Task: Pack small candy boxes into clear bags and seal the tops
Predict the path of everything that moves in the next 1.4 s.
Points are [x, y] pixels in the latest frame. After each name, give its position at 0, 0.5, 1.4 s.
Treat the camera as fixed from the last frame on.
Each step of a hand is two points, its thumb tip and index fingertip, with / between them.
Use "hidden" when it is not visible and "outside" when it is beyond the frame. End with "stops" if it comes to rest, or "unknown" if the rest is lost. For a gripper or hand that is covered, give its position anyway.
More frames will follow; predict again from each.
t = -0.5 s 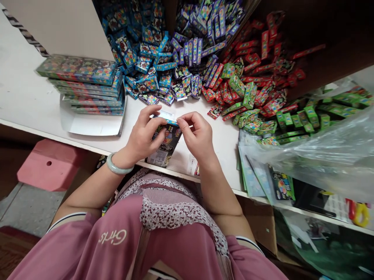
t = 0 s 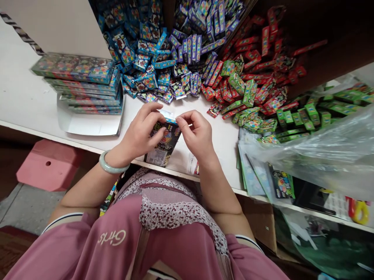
right hand: [174, 116]/[177, 123] [170, 120]/[176, 124] [174, 133]/[176, 132]

